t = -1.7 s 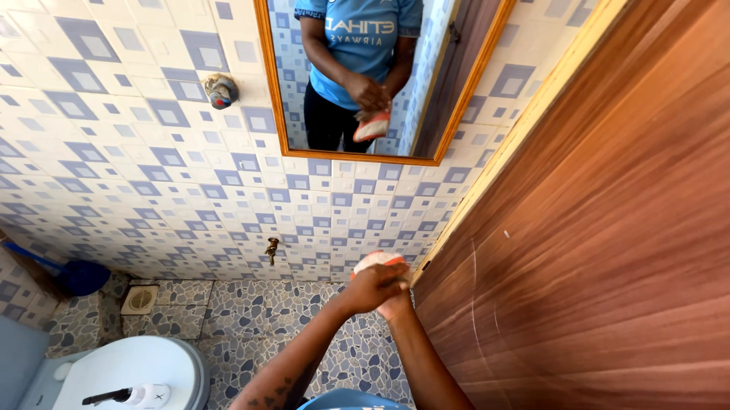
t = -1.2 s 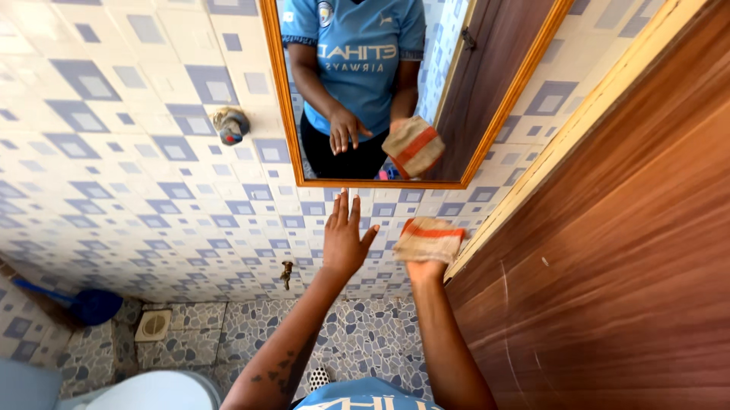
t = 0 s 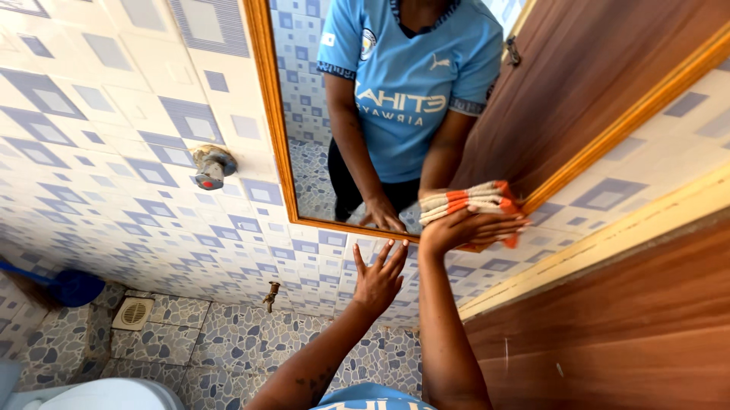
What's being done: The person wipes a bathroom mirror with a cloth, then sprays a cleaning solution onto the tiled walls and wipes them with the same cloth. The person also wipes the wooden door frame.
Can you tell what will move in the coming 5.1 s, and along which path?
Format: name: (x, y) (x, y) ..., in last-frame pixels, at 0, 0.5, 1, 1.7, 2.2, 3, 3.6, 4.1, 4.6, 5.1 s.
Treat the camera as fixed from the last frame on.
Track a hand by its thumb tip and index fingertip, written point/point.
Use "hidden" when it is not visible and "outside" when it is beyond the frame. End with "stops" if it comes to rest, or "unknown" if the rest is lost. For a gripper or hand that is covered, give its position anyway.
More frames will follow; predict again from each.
orange and white striped cloth: (477, 212) (383, 187) (385, 137) (384, 75) (421, 218) (457, 228) (395, 258) (462, 246) (454, 241) (358, 224)
left hand: (400, 278)/(405, 250) (400, 276)/(406, 252) (399, 284)/(403, 254) (387, 283)/(388, 260) (377, 278)/(386, 262) (376, 273)/(396, 248) (384, 276)/(397, 251) (384, 275)/(393, 252) (361, 265)/(355, 235) (357, 268)/(352, 241)
right hand: (475, 206)/(520, 216) (358, 201)/(362, 170) (351, 150)/(368, 123) (336, 94)/(355, 47) (399, 230)/(384, 217) (428, 240)/(443, 218) (400, 255)/(392, 245) (457, 255)/(456, 243) (445, 247)/(445, 241) (345, 237)/(343, 230)

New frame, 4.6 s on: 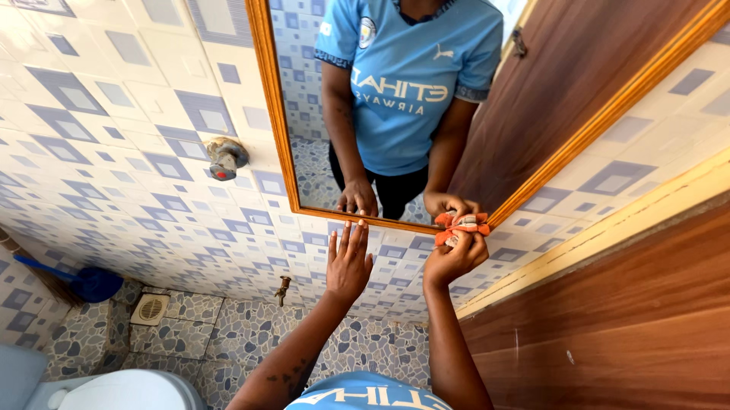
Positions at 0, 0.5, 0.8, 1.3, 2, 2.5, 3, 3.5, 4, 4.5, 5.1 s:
orange and white striped cloth: (462, 230) (366, 213) (455, 222) (358, 215) (356, 198) (551, 154) (331, 141) (353, 208) (385, 222) (444, 250) (404, 225)
left hand: (370, 255)/(364, 225) (366, 258)/(361, 231) (363, 258)/(361, 225) (367, 260)/(359, 232) (361, 256)/(359, 232) (356, 262)/(358, 228) (354, 259)/(356, 228) (328, 247)/(310, 222) (332, 240)/(298, 214) (343, 239)/(303, 211) (333, 240)/(303, 211)
right hand: (452, 236)/(453, 230) (353, 226)/(352, 219) (466, 218)/(480, 210) (345, 224)/(342, 220) (333, 199)/(328, 180) (545, 142)/(593, 145) (307, 145)/(279, 129) (325, 224)/(310, 213) (358, 234)/(345, 222) (450, 253)/(445, 239) (413, 229)/(420, 216)

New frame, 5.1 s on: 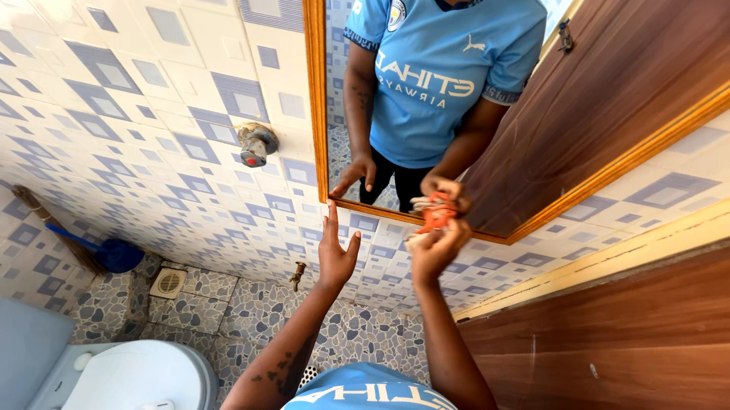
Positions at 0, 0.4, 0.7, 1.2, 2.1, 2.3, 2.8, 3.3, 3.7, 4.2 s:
orange and white striped cloth: (432, 223) (354, 205) (327, 201) (335, 196) (497, 253) (525, 262) (471, 228) (376, 203) (465, 214) (371, 207)
left hand: (358, 234)/(330, 202) (340, 230)/(327, 202) (324, 225)/(321, 203) (353, 214)/(312, 178) (359, 208)/(322, 176) (364, 208)/(323, 176) (345, 208)/(322, 177) (339, 211)/(320, 178) (331, 210)/(319, 177) (330, 215)/(314, 177)
right hand: (441, 228)/(450, 216) (360, 210)/(366, 195) (330, 207)/(333, 195) (321, 220)/(326, 198) (502, 265)/(507, 247) (531, 263)/(547, 244) (465, 236)/(479, 219) (370, 217)/(362, 202) (464, 217)/(491, 208) (334, 210)/(333, 195)

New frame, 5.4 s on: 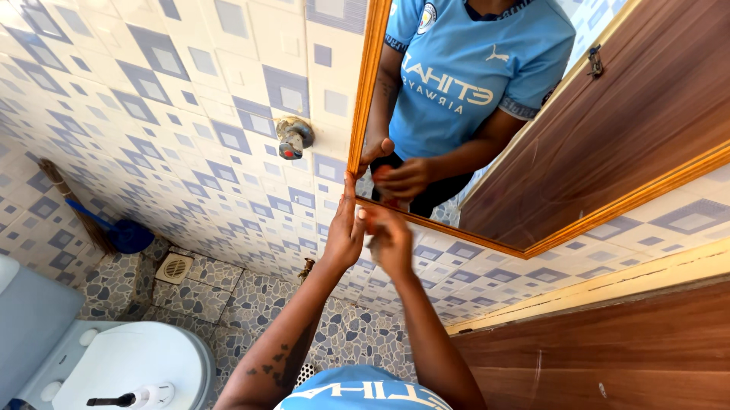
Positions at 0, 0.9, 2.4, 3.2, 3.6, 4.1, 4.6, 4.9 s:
orange and white striped cloth: (372, 223) (371, 185) (524, 252) (543, 228) (442, 137) (665, 111) (624, 162) (529, 22)
left hand: (363, 208)/(343, 173) (369, 211)/(348, 176) (378, 209)/(353, 177) (423, 225)/(388, 175) (418, 221)/(383, 174) (427, 218)/(378, 178) (411, 209)/(362, 178) (407, 207)/(358, 178)
right hand: (373, 224)/(367, 215) (362, 196)/(367, 190) (534, 250)/(552, 251) (531, 232)/(559, 224) (445, 166)/(453, 147) (601, 133)/(647, 117) (595, 152)/(621, 130) (511, 86)/(526, 54)

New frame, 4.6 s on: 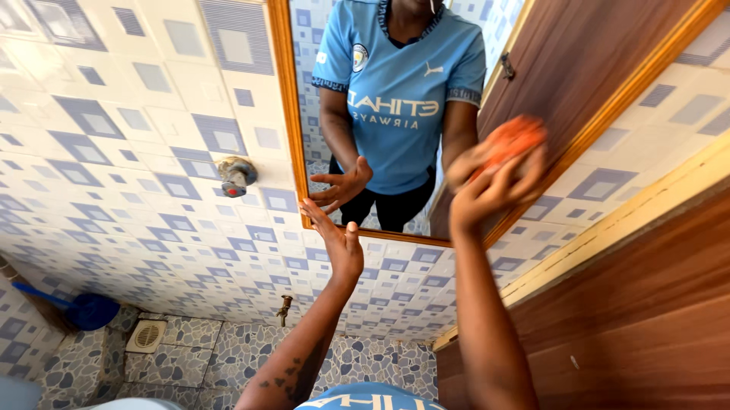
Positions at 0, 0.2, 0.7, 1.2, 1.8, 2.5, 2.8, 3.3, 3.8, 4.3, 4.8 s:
orange and white striped cloth: (511, 146) (403, 44) (571, 56) (440, 110) (336, 154) (334, 247) (314, 297) (286, 393) outside outside outside
left hand: (352, 221)/(305, 200) (347, 220)/(300, 201) (335, 225)/(303, 196) (321, 224)/(299, 200) (315, 244)/(293, 221) (314, 292)/(308, 277) (321, 313)/(327, 306) (267, 391)/(268, 387) outside outside outside
right hand: (488, 142)/(502, 120) (405, 98)/(407, 70) (462, 84)/(463, 67) (313, 14)/outside (311, 171)/(306, 152) (321, 262)/(309, 252) (323, 308)/(318, 294) (284, 374)/(282, 368) outside outside outside

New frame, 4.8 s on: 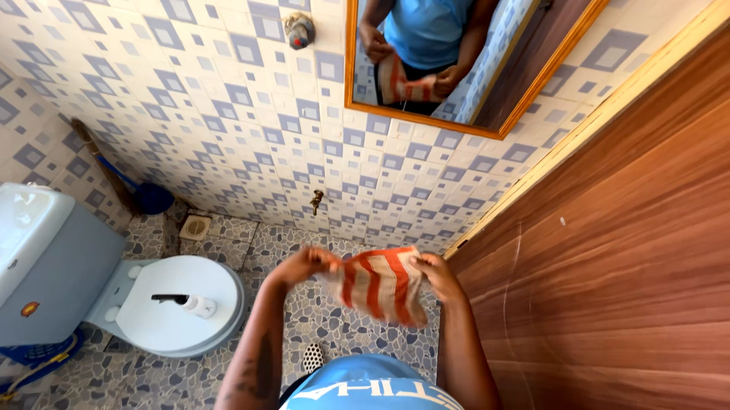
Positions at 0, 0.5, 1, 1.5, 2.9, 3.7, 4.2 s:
orange and white striped cloth: (380, 285) (386, 293) (386, 257) (371, 286) (395, 270) (370, 287) (404, 219)
left hand: (331, 273)/(334, 272) (339, 283)/(341, 282) (338, 265)/(341, 264) (327, 262)/(330, 268) (389, 281)/(394, 277) (367, 275)/(381, 279) (407, 233)/(414, 232)
right hand: (410, 263)/(407, 267) (423, 276)/(416, 279) (425, 263)/(420, 263) (432, 267)/(425, 268) (400, 270)/(388, 270) (373, 273)/(385, 256) (430, 232)/(407, 213)

